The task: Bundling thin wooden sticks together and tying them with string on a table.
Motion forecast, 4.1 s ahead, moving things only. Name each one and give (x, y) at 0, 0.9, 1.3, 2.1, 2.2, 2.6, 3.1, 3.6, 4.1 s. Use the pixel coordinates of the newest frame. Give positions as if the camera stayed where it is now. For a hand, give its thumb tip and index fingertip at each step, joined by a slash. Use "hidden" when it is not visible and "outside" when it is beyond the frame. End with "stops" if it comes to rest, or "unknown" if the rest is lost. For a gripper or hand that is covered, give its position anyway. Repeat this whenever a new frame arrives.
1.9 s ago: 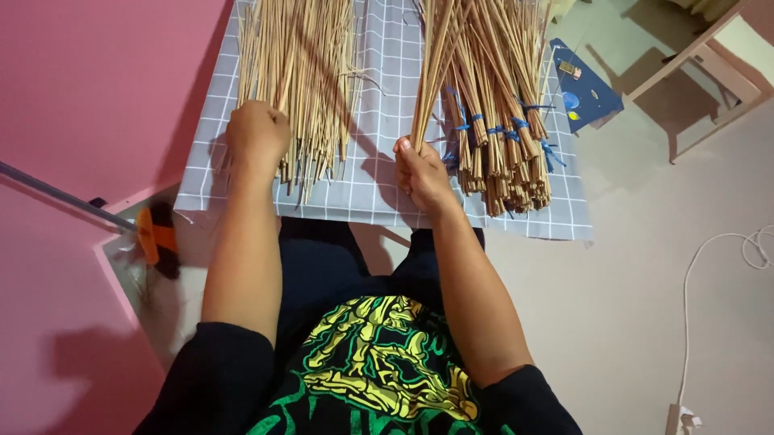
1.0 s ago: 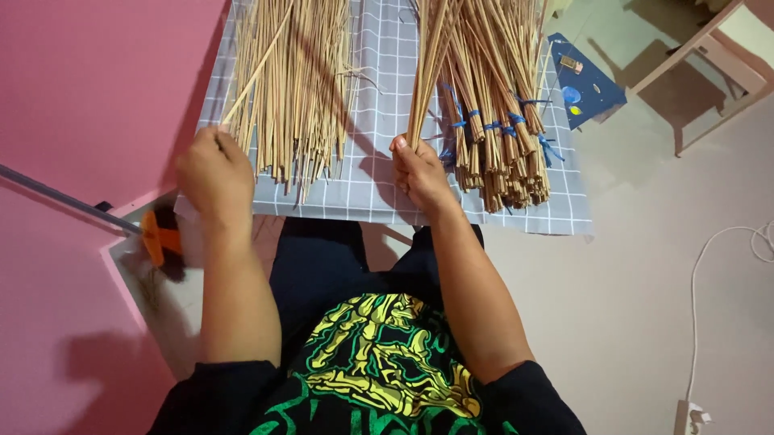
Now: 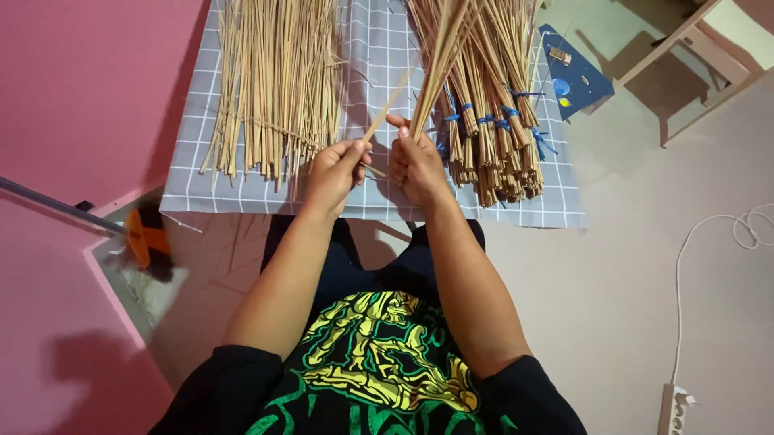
bundle of thin wooden sticks: (438, 66) (476, 77) (456, 78) (439, 71) (438, 74) (439, 72) (430, 66) (424, 60) (391, 56)
single thin wooden stick: (393, 95) (447, 79) (434, 73) (419, 67) (419, 66) (412, 72) hidden hidden hidden
single thin wooden stick: (302, 138) (302, 138) (304, 117) (363, 98) (382, 73) (383, 79) (394, 66) (389, 47) (362, 54)
left hand: (359, 142)/(370, 146) (373, 161)/(377, 158) (362, 173)/(378, 158) (383, 134)/(372, 108) (388, 130)/(383, 108) (394, 136)/(391, 128) (405, 141)/(390, 112) (430, 116)/(423, 118) (430, 101)/(411, 135)
right hand: (402, 128)/(388, 121) (416, 126)/(407, 134) (417, 124)/(408, 131) (405, 132)/(398, 139) (397, 137)/(396, 142) (385, 146)/(385, 124) (381, 139)/(377, 152) (379, 152)/(382, 160) (375, 161)/(373, 158)

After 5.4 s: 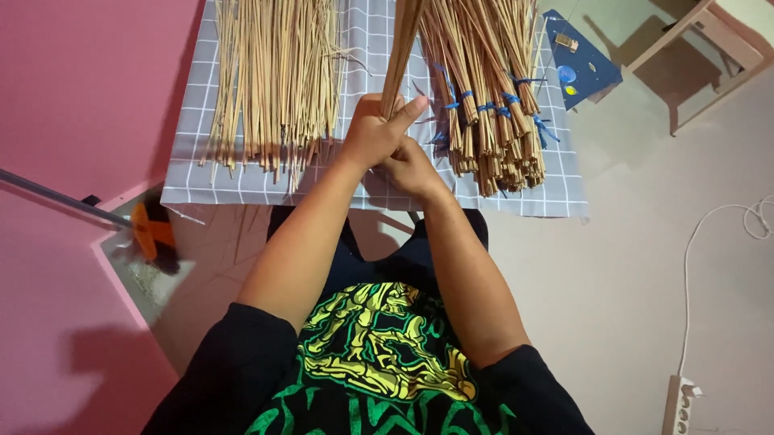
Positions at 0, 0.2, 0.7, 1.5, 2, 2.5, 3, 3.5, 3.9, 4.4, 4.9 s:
bundle of thin wooden sticks: (400, 51) (395, 53) (341, 50) (256, 71) (322, 60) (251, 146) (250, 140) (254, 153) (296, 222) (301, 173) (288, 172)
left hand: (424, 98)/(390, 130) (425, 105)/(388, 134) (390, 75)/(376, 125) (331, 129)/(330, 172) (368, 174)/(301, 123) (390, 186)/(380, 156) (372, 133)/(372, 133) (365, 132)/(367, 136) (365, 210)/(359, 215) (375, 159)/(375, 162) (367, 160)/(371, 158)
right hand: (371, 157)/(363, 150) (373, 156)/(364, 147) (371, 154)/(358, 138) (362, 203)/(361, 223) (393, 170)/(395, 186) (408, 153)/(409, 154) (401, 124)/(406, 120) outside outside outside outside

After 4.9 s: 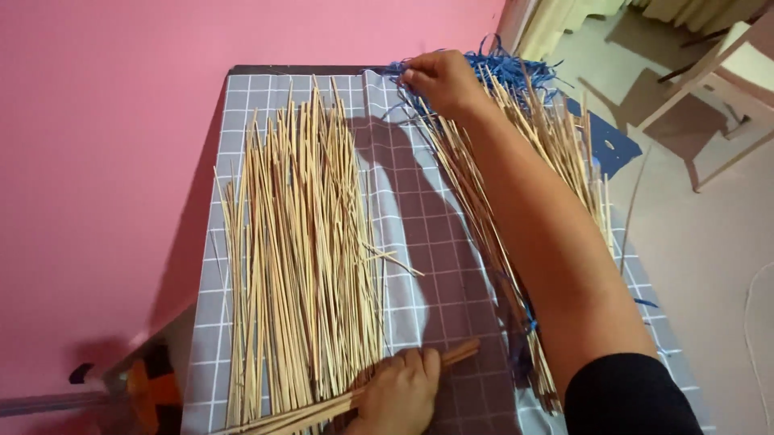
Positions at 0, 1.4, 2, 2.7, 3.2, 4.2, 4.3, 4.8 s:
bundle of thin wooden sticks: (327, 408) (314, 411) (285, 400) outside outside outside outside outside
blue plastic string: (397, 82) (395, 112) (464, 166) (494, 358) (529, 373) (528, 390) (550, 432) outside
left hand: (421, 374)/(425, 367) (431, 367)/(429, 361) (424, 350)/(430, 342) (455, 415)/(456, 399) outside outside/(540, 420) outside/(540, 420) outside/(498, 421)
right hand: (404, 77)/(398, 81) (407, 96)/(400, 97) (505, 166)/(478, 160) (530, 353)/(517, 353) (530, 380)/(532, 336) (506, 402)/(504, 387) (511, 409)/(512, 398) outside

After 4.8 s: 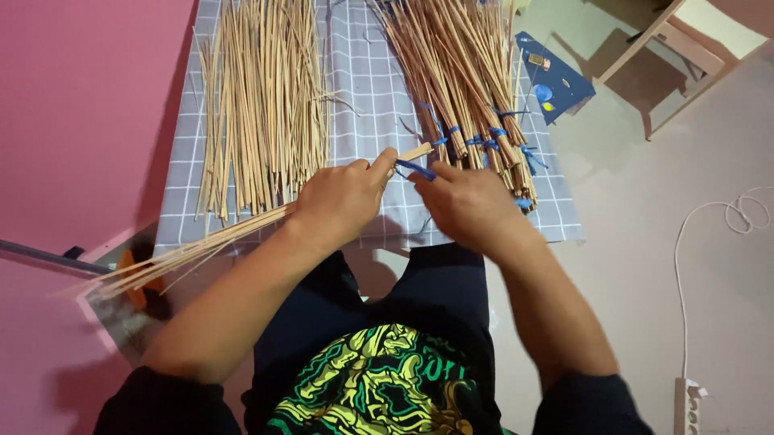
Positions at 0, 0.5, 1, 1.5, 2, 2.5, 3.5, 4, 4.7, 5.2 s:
bundle of thin wooden sticks: (269, 219) (273, 225) (263, 214) (267, 225) (269, 236) (277, 259) (271, 276) (251, 261) (237, 227) (295, 269)
blue plastic string: (414, 168) (414, 205) (371, 153) (382, 168) (401, 228) (368, 188) (389, 213) (392, 241) (396, 262) (384, 195)
left hand: (385, 176)/(388, 156) (394, 218)/(408, 198) (359, 165)/(361, 141) (361, 174)/(373, 151) (381, 231)/(392, 224) (358, 204)/(368, 192) (377, 232)/(384, 229) (378, 238)/(383, 225) (386, 250)/(372, 249) (387, 189)/(382, 221)
right hand: (423, 185)/(414, 185) (419, 150)/(416, 161) (377, 190)/(368, 176) (400, 191)/(389, 188) (398, 202)/(394, 210) (372, 209)/(370, 209) (397, 220)/(398, 221) (397, 221)/(393, 221) (403, 235)/(397, 242) (403, 201)/(403, 214)

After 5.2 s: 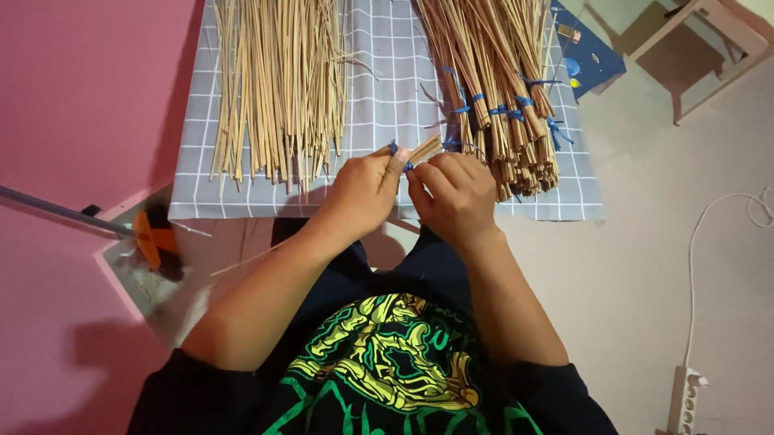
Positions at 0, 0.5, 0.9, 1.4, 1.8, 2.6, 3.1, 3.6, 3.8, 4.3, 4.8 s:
bundle of thin wooden sticks: (308, 230) (343, 253) (355, 250) (363, 236) (365, 240) (349, 247) (350, 242) (350, 246) (351, 244) (346, 249) (338, 252)
blue plastic string: (402, 158) (386, 163) (387, 159) (389, 163) (397, 158) (397, 162) (396, 157) (394, 166) stops
left hand: (405, 152)/(397, 186) (392, 160)/(401, 181) (390, 159)/(393, 179) (385, 167)/(393, 152) (390, 172)/(396, 160) (389, 167)/(397, 163) (395, 170)/(392, 162) (386, 165)/(400, 160) (388, 168)/(396, 165) (388, 168)/(392, 164) (390, 177)/(389, 170)
right hand: (420, 166)/(420, 180) (397, 172)/(402, 171) (395, 165)/(401, 166) (401, 164)/(392, 164) (397, 162)/(400, 149) (398, 159)/(392, 153) (400, 161)/(396, 152) (401, 165)/(395, 162) (399, 165)/(393, 160) (396, 170)/(391, 166) (396, 172)/(390, 168)

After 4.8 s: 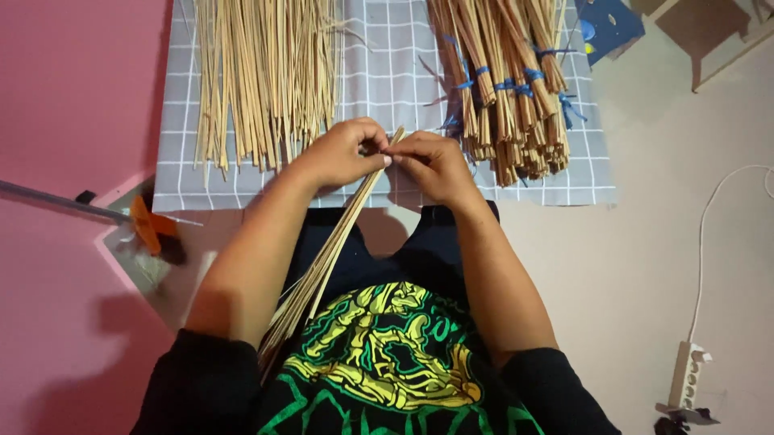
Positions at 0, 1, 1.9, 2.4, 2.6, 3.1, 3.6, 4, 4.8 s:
bundle of thin wooden sticks: (333, 244) (343, 242) (342, 244) (340, 238) (341, 239) (334, 231) (333, 234) (330, 221) (289, 95)
blue plastic string: (388, 153) (391, 146) (387, 156) (387, 151) (386, 151) (380, 147) (377, 149) (368, 149) (401, 174)
left hand: (386, 161)/(386, 154) (386, 152)/(400, 143) (378, 155)/(393, 146) (384, 146)/(389, 143) (380, 143)/(386, 141) (371, 138)/(375, 134) (373, 155)/(358, 134) (360, 187)/(353, 177) (360, 145)/(376, 129)
right hand: (393, 157)/(386, 152) (396, 151)/(394, 146) (397, 153)/(392, 158) (400, 157)/(392, 154) (399, 157)/(394, 155) (393, 163)/(391, 162) (392, 159)/(391, 155) (406, 156)/(396, 144) (403, 182)/(398, 154)

